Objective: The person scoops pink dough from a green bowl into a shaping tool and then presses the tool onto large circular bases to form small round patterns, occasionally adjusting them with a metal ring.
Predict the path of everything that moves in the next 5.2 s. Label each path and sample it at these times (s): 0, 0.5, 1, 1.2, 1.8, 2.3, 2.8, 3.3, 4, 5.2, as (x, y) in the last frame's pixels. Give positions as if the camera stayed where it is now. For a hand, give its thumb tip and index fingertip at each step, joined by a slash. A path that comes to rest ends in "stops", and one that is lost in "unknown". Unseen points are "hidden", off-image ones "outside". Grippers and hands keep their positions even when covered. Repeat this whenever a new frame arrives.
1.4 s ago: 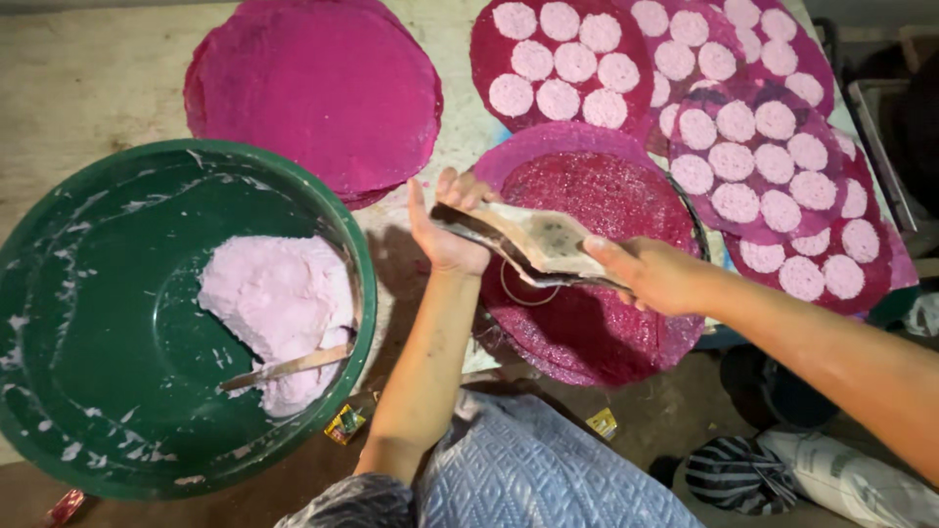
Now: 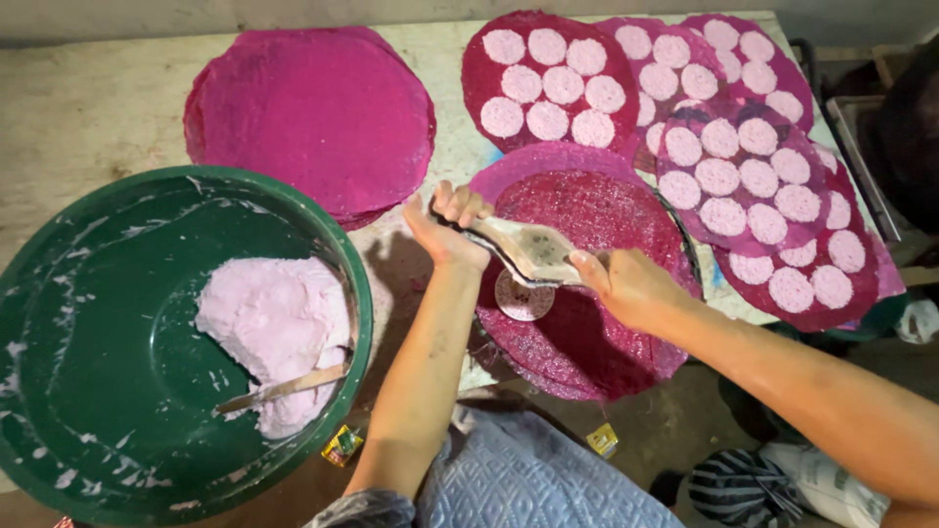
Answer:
wooden dough press with brass nozzle: (531, 252) (546, 249) (622, 217) (666, 250) (723, 303) (720, 299) (649, 279) (448, 520) (63, 369) outside
metal ring: (525, 293) (525, 293) (525, 293) (525, 293) (525, 293) (518, 297) (532, 240) stops
dough knife: (283, 389) (283, 389) (283, 389) (283, 389) (283, 389) (283, 389) (283, 389) (283, 389) (283, 389) (223, 376)
left hand: (419, 195)/(443, 210) (440, 199)/(492, 210) (511, 281)/(504, 242) (518, 287)/(528, 239) (528, 330)/(541, 288) (534, 333)/(512, 262) (585, 338)/(620, 269) (419, 509)/(444, 472) (30, 443)/(101, 402) outside
right hand: (580, 253)/(591, 279) (607, 259)/(615, 297) (668, 265)/(635, 309) (700, 309)/(644, 333) (742, 360)/(676, 361) (735, 362)/(673, 362) (662, 361)/(642, 363) outside/(510, 498) (172, 249)/(140, 236) (252, 372)/(245, 363)

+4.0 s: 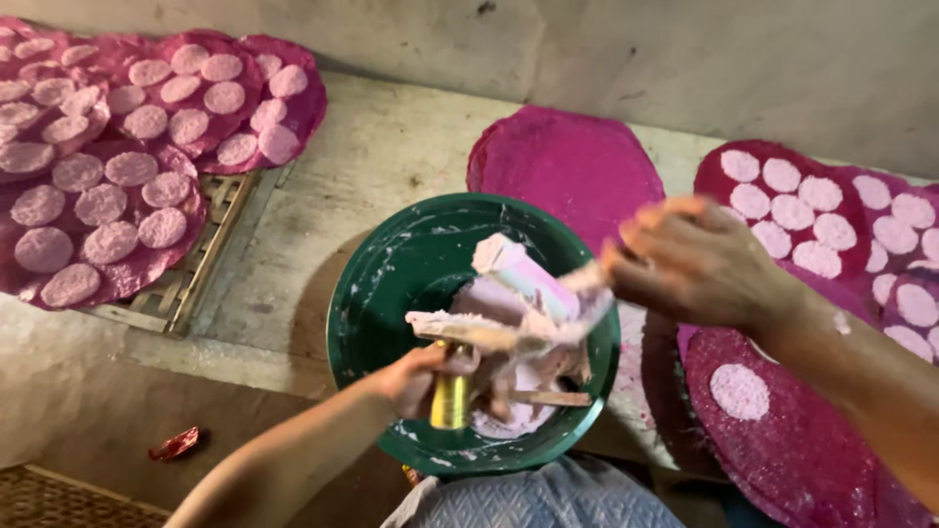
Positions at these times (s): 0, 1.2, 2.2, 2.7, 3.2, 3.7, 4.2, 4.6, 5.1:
wooden dough press with brass nozzle: (506, 326) (384, 273) (448, 292) (446, 284) (444, 280) (417, 231) (419, 225) (424, 192) (408, 223)
dough knife: (546, 397) (510, 369) (462, 316) (454, 314) (461, 313) (469, 268) (482, 289) (477, 291) (534, 238)
left hand: (462, 370)/(499, 358) (394, 264)/(387, 236) (469, 346)/(474, 290) (466, 325)/(467, 277) (462, 314)/(461, 243) (425, 255)/(405, 198) (441, 258)/(385, 173) (417, 232)/(424, 205) (404, 286)/(413, 256)
right hand: (619, 266)/(614, 252) (532, 373)/(517, 363) (497, 338)/(499, 322) (495, 343)/(486, 320) (507, 340)/(503, 315) (487, 308)/(478, 264) (498, 312)/(494, 277) (505, 317)/(494, 276) (568, 264)/(553, 241)

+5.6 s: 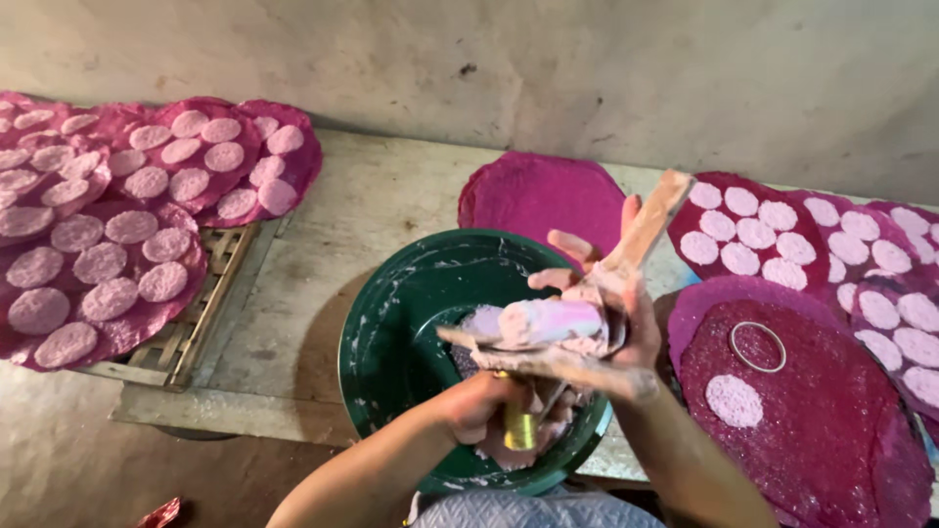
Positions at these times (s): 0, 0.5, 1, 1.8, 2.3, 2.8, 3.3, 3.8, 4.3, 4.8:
wooden dough press with brass nozzle: (565, 337) (527, 401) (689, 369) outside outside outside outside (876, 401) (806, 357) (810, 356)
metal ring: (757, 346) (757, 346) (757, 346) (757, 346) (757, 346) (764, 379) (761, 396) (844, 355) stops
round tray with dark pink mesh sheets: (800, 403) (800, 403) (800, 403) (773, 401) (787, 413) (793, 388) stops
left hand: (526, 403)/(552, 371) (553, 427)/(553, 404) (647, 393)/(651, 334) (690, 318)/(685, 319) (680, 391)/(643, 351) (756, 382)/(732, 346) (739, 384)/(736, 367) (770, 304)/(821, 280) (687, 287)/(702, 288) (698, 290)/(716, 295)
right hand: (657, 284)/(632, 201) (566, 437)/(561, 366) (754, 502)/(690, 416) outside outside outside outside outside/(892, 475) (866, 382)/(885, 442) (879, 377)/(881, 417)

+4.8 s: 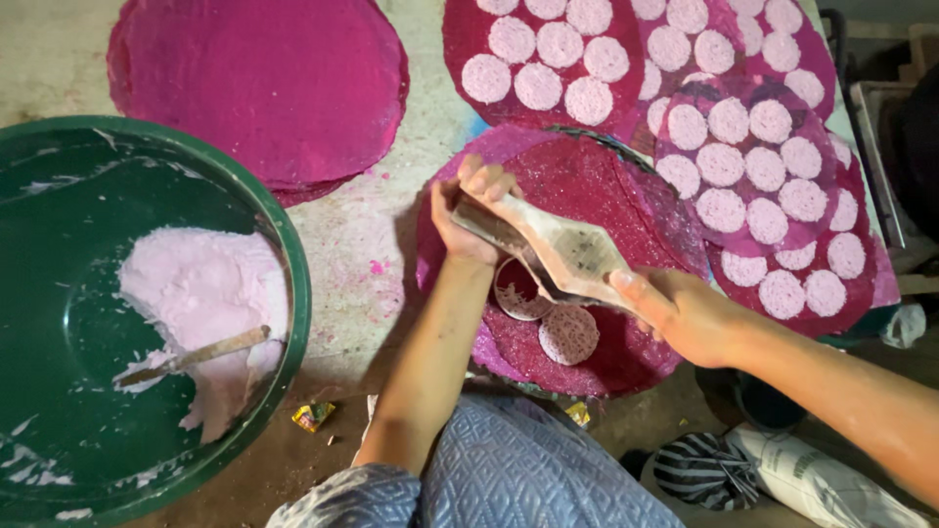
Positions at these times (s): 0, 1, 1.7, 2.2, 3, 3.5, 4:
wooden dough press with brass nozzle: (560, 257) (553, 256) (753, 263) (737, 259) (528, 211) (540, 188) (547, 198)
metal ring: (524, 289) (524, 289) (545, 304) (524, 235) (521, 242) stops
left hand: (440, 181)/(461, 184) (437, 170)/(457, 176) (539, 341)/(532, 246) (531, 254)/(507, 178) (392, 134)/(427, 155) (415, 115)/(445, 133) (427, 128)/(457, 145)
right hand: (622, 278)/(628, 313) (606, 278)/(615, 317) (805, 353)/(710, 293) (785, 345)/(702, 306) (580, 216)/(601, 268) (590, 200)/(591, 219) (598, 200)/(604, 226)

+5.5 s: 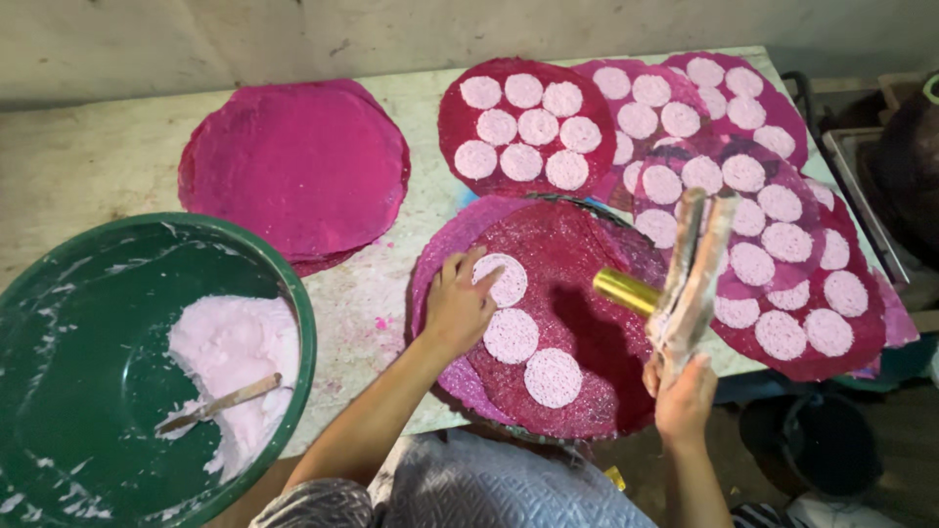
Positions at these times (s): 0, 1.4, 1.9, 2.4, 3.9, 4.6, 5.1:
wooden dough press with brass nozzle: (684, 293) (739, 324) (743, 329) (653, 363) outside outside outside
metal ring: (499, 280) (499, 280) (502, 277) (524, 235) stops
dough knife: (220, 403) (220, 403) (220, 403) (220, 403) (183, 394) (232, 393) (199, 412)
left hand: (487, 302)/(500, 272) (512, 316)/(523, 290) (527, 304)/(493, 241) (616, 450)/(647, 357) outside outside outside
right hand: (708, 354)/(657, 362) (755, 385)/(692, 366) (752, 388)/(689, 382) (677, 447)/(674, 399) (205, 395)/(192, 374) (227, 416)/(228, 398) (156, 436)/(177, 415)

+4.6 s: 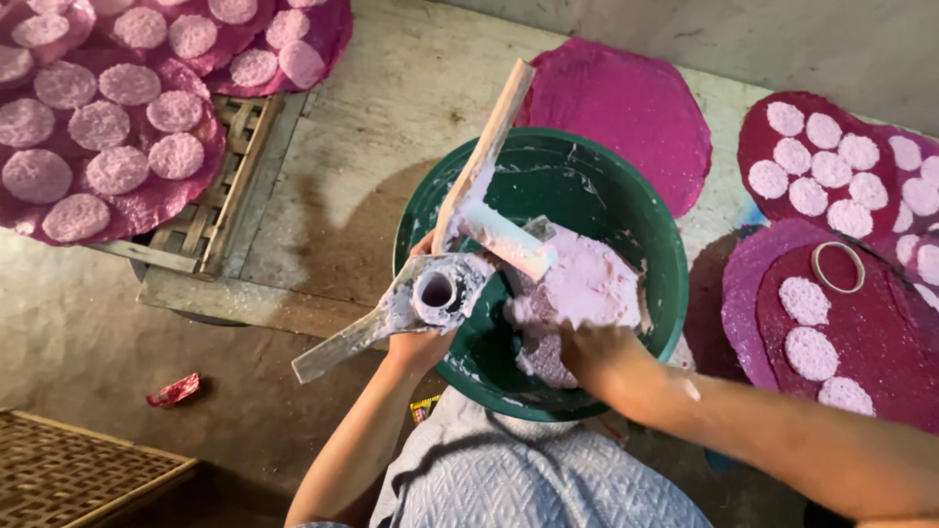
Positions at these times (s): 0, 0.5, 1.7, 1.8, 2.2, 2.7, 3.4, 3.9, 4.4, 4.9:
wooden dough press with brass nozzle: (445, 264) (472, 266) (462, 257) (476, 262) (485, 261) (491, 258) (449, 198) (446, 183) (488, 196) (780, 381)
dough knife: (555, 329) (660, 349) (568, 294) (561, 274) (540, 290) (539, 279) (542, 269) (545, 268) hidden hidden
left hand: (478, 286)/(449, 233) (501, 287)/(481, 211) (493, 285)/(489, 220) (488, 293)/(481, 212) (501, 279)/(508, 234) (515, 284)/(509, 210) (473, 248)/(451, 172) (461, 232)/(464, 198) (491, 271)/(493, 248) (723, 363)/(725, 346)
right hand: (578, 350)/(573, 333) (694, 362)/(666, 346) (684, 339)/(641, 304) (695, 322)/(647, 287) (579, 319)/(561, 291) (576, 298)/(565, 271) (576, 312)/(558, 278) (559, 306)/(553, 275) (616, 314)/(622, 258) (913, 415)/(926, 321)

